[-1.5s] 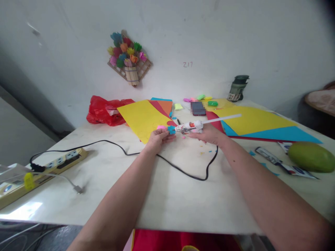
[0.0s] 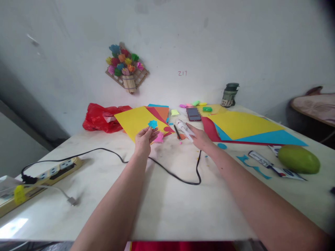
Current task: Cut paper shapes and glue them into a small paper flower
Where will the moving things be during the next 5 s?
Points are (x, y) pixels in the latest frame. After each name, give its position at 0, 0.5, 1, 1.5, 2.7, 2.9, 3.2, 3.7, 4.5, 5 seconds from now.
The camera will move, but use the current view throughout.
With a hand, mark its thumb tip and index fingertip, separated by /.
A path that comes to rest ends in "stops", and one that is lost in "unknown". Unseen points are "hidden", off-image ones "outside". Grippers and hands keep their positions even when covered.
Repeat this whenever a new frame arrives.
white hot glue gun: (184, 129) (163, 137) (132, 151) (122, 154) stops
blue paper flower: (153, 124) (126, 107) (124, 95) (152, 109) (176, 137) stops
left hand: (153, 127)/(153, 128) (126, 110)/(126, 111) (125, 99)/(125, 100) (154, 114)/(153, 115) (175, 138)/(173, 139) stops
right hand: (186, 135)/(186, 123) (171, 142)/(165, 131) (132, 153)/(126, 151) (163, 137)/(162, 140) (180, 132)/(180, 132) (179, 135)/(178, 133) (178, 137)/(176, 135) (178, 138)/(176, 136) (178, 136)/(176, 136) (179, 134)/(180, 138)

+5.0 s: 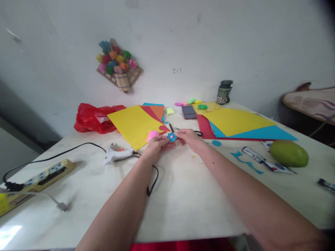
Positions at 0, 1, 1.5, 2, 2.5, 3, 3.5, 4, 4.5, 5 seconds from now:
right hand: (174, 133)/(175, 136) (174, 136)/(174, 138) (173, 136)/(174, 138) (173, 134)/(173, 133) (171, 138)/(170, 136) (171, 137)/(169, 137) (171, 137)/(169, 135) (172, 135)/(169, 134) (170, 137)/(168, 136) (173, 132)/(170, 132)

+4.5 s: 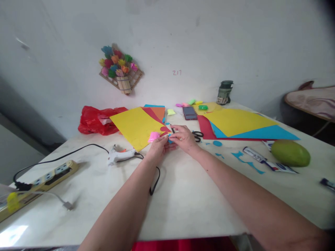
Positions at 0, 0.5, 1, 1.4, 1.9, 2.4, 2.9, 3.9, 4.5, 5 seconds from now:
right hand: (171, 138)/(168, 137) (174, 133)/(171, 132) (174, 134)/(176, 137) (173, 135)/(174, 138) (173, 135)/(174, 137) (173, 135)/(174, 139) (173, 135)/(174, 139) (171, 138)/(170, 135) stops

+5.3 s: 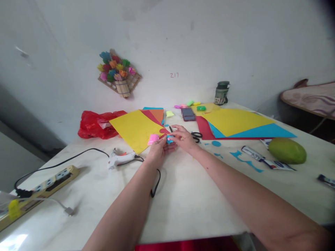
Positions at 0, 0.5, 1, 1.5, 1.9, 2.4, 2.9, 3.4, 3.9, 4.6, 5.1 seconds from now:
right hand: (171, 137)/(169, 135) (173, 135)/(175, 138) (173, 135)/(175, 138) (173, 138)/(175, 140) (173, 135)/(175, 137) (170, 138)/(173, 140) stops

